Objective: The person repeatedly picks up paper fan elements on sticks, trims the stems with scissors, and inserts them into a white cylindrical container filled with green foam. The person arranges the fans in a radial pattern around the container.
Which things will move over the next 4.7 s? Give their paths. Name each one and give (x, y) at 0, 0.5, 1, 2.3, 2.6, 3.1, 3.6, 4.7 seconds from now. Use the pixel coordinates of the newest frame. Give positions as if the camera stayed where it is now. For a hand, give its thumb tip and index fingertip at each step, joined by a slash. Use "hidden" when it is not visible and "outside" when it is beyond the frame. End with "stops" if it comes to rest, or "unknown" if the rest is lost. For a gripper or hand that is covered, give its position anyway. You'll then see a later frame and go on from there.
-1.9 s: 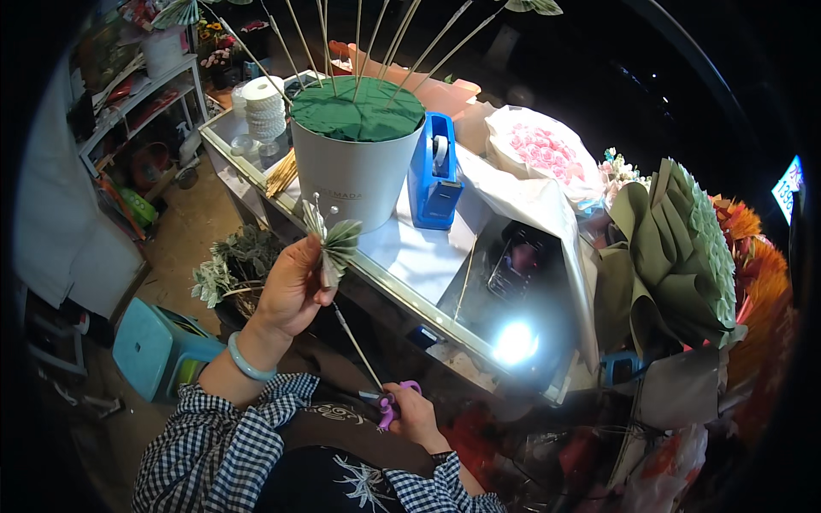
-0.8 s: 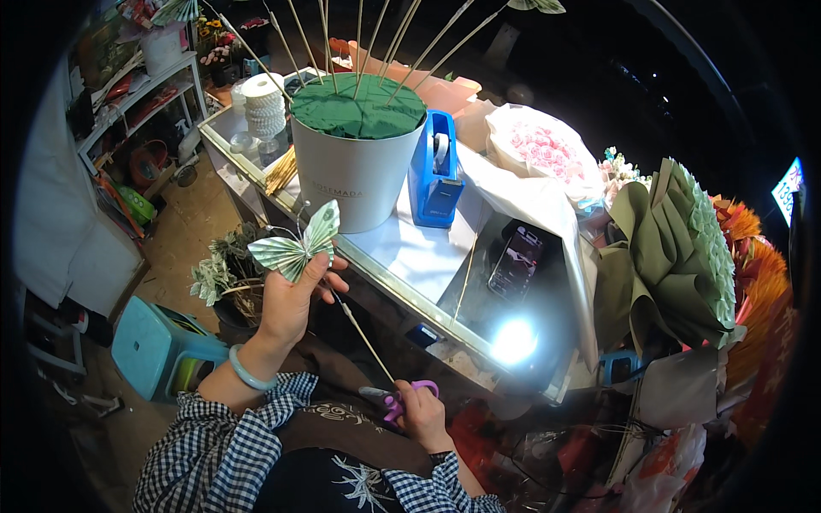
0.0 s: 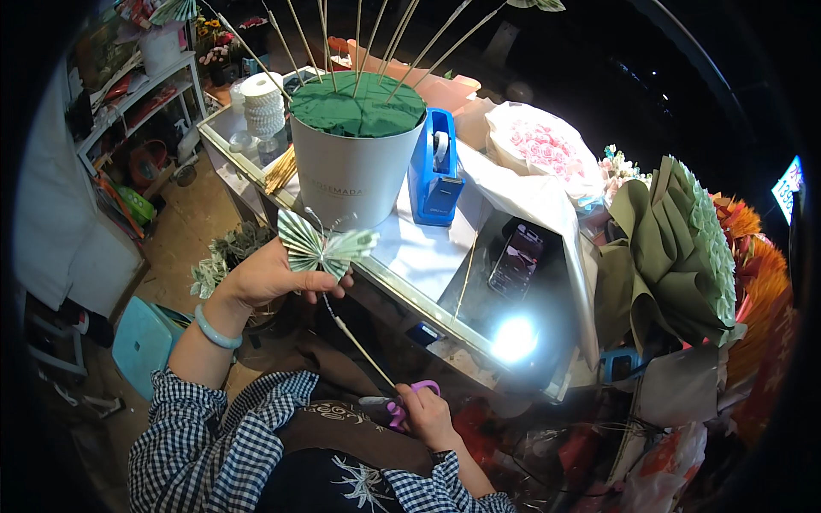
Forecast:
green folded paper butterfly on a stick: (321, 254) (309, 245) (327, 240) (251, 179) (229, 179) (220, 268) (252, 276) (641, 27)
purple-handled scissors: (398, 407) (397, 399) (392, 402) (398, 382) (393, 391) (396, 394) (400, 417) (386, 400)
left hand: (332, 280)/(341, 267) (332, 268)/(342, 263) (334, 258)/(341, 282) (332, 297)/(340, 293) (319, 298)/(328, 294) (324, 341)/(327, 340) (321, 353)/(326, 352) (478, 69)/(486, 70)
right hand: (404, 406)/(398, 385) (404, 406)/(398, 380) (400, 409)/(393, 383) (394, 398)/(378, 365) (386, 408)/(369, 371) (380, 403)/(377, 382) (386, 432)/(381, 417) (372, 415)/(378, 403)

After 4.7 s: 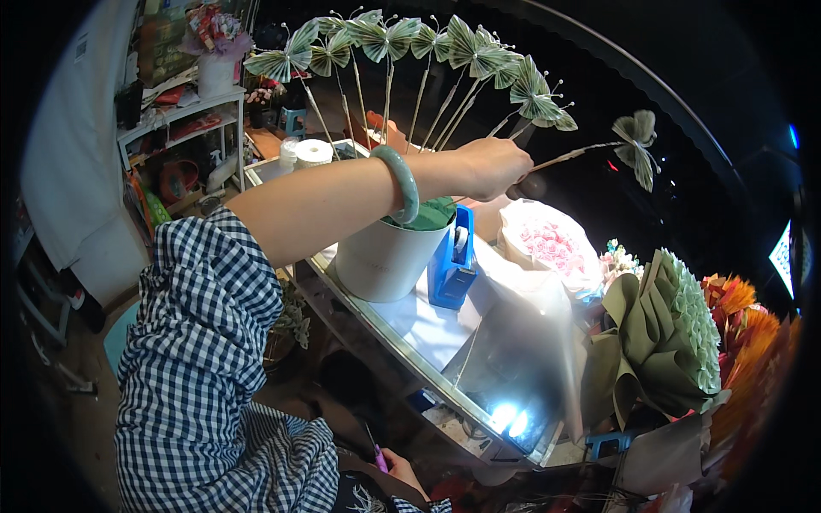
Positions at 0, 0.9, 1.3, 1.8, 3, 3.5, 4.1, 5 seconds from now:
green folded paper butterfly on a stick: (635, 145) (577, 143) (568, 141) (573, 142) (570, 132) (577, 146) stops
purple-handled scissors: (378, 455) (376, 454) (376, 454) (376, 453) (378, 453) (377, 454) (364, 438) (351, 438)
left hand: (502, 182)/(509, 182) (460, 192)/(461, 189) (458, 202)/(455, 195) (502, 178)/(495, 166) (531, 164)/(529, 166) (531, 171)/(527, 169) (260, 232)/(261, 223) (264, 324)/(265, 322)
right hand: (363, 466)/(370, 457) (362, 464)/(368, 453) (362, 463)/(368, 454) (362, 463)/(369, 452) (363, 462)/(371, 450) (364, 463)/(370, 454) (355, 447)/(366, 435) (343, 444)/(356, 432)

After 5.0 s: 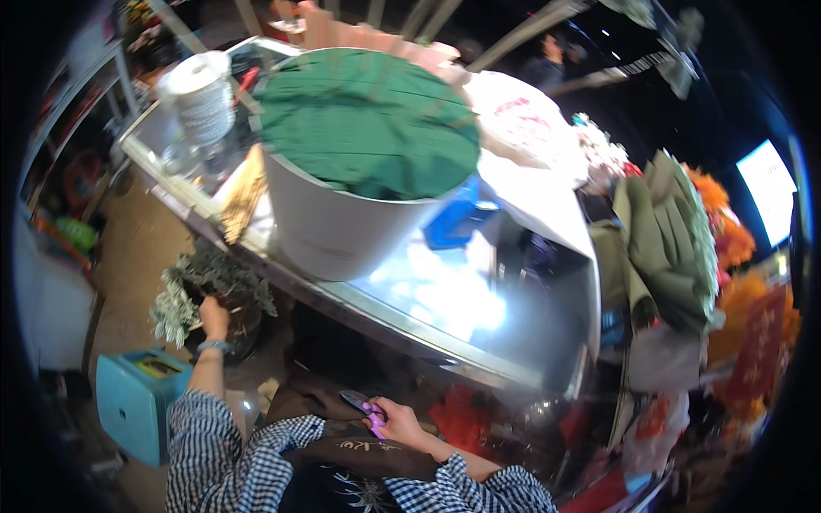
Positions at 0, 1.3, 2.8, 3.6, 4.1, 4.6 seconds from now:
green folded paper butterfly on a stick: hidden (353, 377) (366, 278) (372, 316) (380, 320) (385, 275)
purple-handled scissors: (368, 410) (375, 390) (425, 368) (434, 384) (438, 390) (434, 384)
left hand: (220, 302)/(220, 299) (389, 437)/(314, 346) (387, 352)/(386, 321) (399, 421)/(414, 399) (407, 421)/(393, 415) (401, 390)/(388, 384)
right hand: (364, 420)/(370, 402) (345, 387)/(365, 361) (383, 390)/(393, 351) (398, 426)/(389, 378) (405, 430)/(397, 383) (389, 403)/(404, 363)

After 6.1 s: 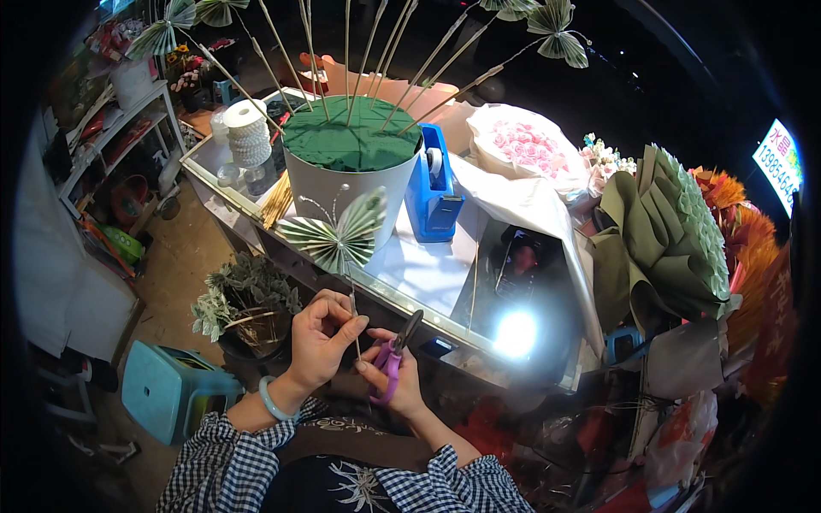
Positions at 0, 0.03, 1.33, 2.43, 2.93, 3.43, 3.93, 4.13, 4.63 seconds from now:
green folded paper butterfly on a stick: (340, 240) (341, 240) (355, 249) (358, 255) (388, 215) (157, 127) (191, 176) (200, 209) (272, 276)
purple-handled scissors: (395, 354) (395, 354) (390, 366) (393, 367) (409, 355) (397, 375) (383, 363) (389, 381) (420, 435)
left hand: (364, 322)/(351, 323) (364, 321)/(350, 323) (347, 284)/(361, 290) (358, 307)/(370, 300) (374, 332)/(389, 308) (289, 239)/(302, 231) (324, 296)/(329, 284) (338, 326)/(342, 319) (364, 385)/(368, 379)
right hand: (358, 366)/(369, 333) (358, 366)/(370, 333) (354, 372)/(367, 342) (357, 376)/(371, 345) (372, 361)/(389, 329) (368, 379)/(377, 334) (368, 375)/(360, 346) (373, 394)/(367, 367) (411, 452)/(399, 431)

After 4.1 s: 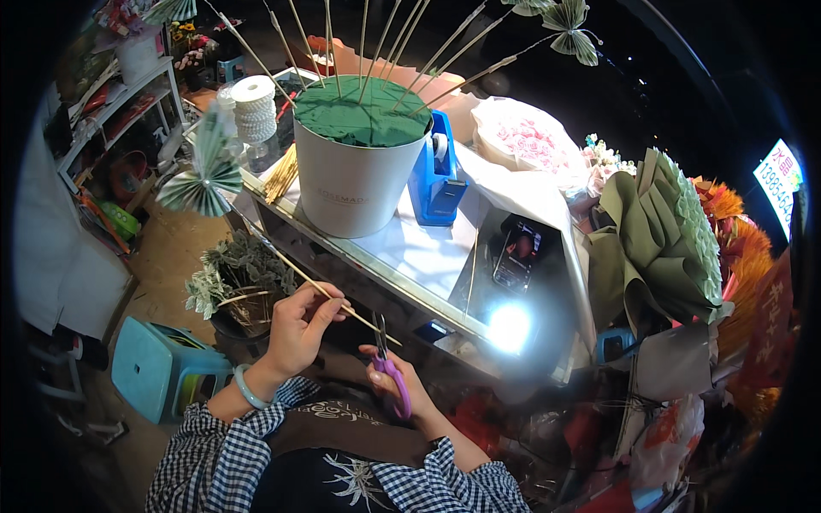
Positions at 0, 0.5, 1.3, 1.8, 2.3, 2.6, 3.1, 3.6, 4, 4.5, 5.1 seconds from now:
green folded paper butterfly on a stick: (205, 178) (271, 251) (279, 256) (118, 71) outside outside outside outside stops
purple-handled scissors: (384, 363) (411, 420) (412, 413) (405, 405) stops
left hand: (338, 302)/(342, 296) (358, 366)/(363, 359) (360, 358)/(363, 353) (264, 223)/(264, 211) (333, 44)/(333, 38) (344, 63)/(343, 57) (343, 81)/(339, 75) (345, 86)/(339, 82) (343, 85)/(340, 80) (343, 85)/(341, 82) (353, 70)/(345, 70)
right hand: (367, 375)/(362, 348) (402, 436)/(390, 415) (400, 424)/(391, 410) (397, 416)/(386, 404) (399, 401)/(385, 396) (394, 398)/(381, 393) (395, 400)/(382, 397) stops

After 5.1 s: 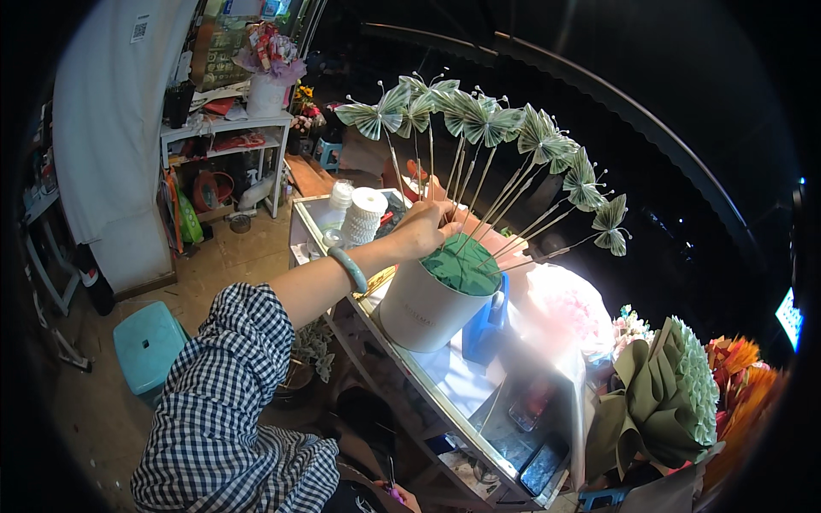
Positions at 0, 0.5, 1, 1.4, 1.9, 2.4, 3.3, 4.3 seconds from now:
left hand: (458, 226)/(451, 223) (450, 233)/(443, 231) (454, 225)/(446, 225) (450, 230)/(441, 229) (448, 235)/(442, 232) (455, 234)/(441, 230) (483, 160)/(486, 160) (472, 153)/(475, 150)

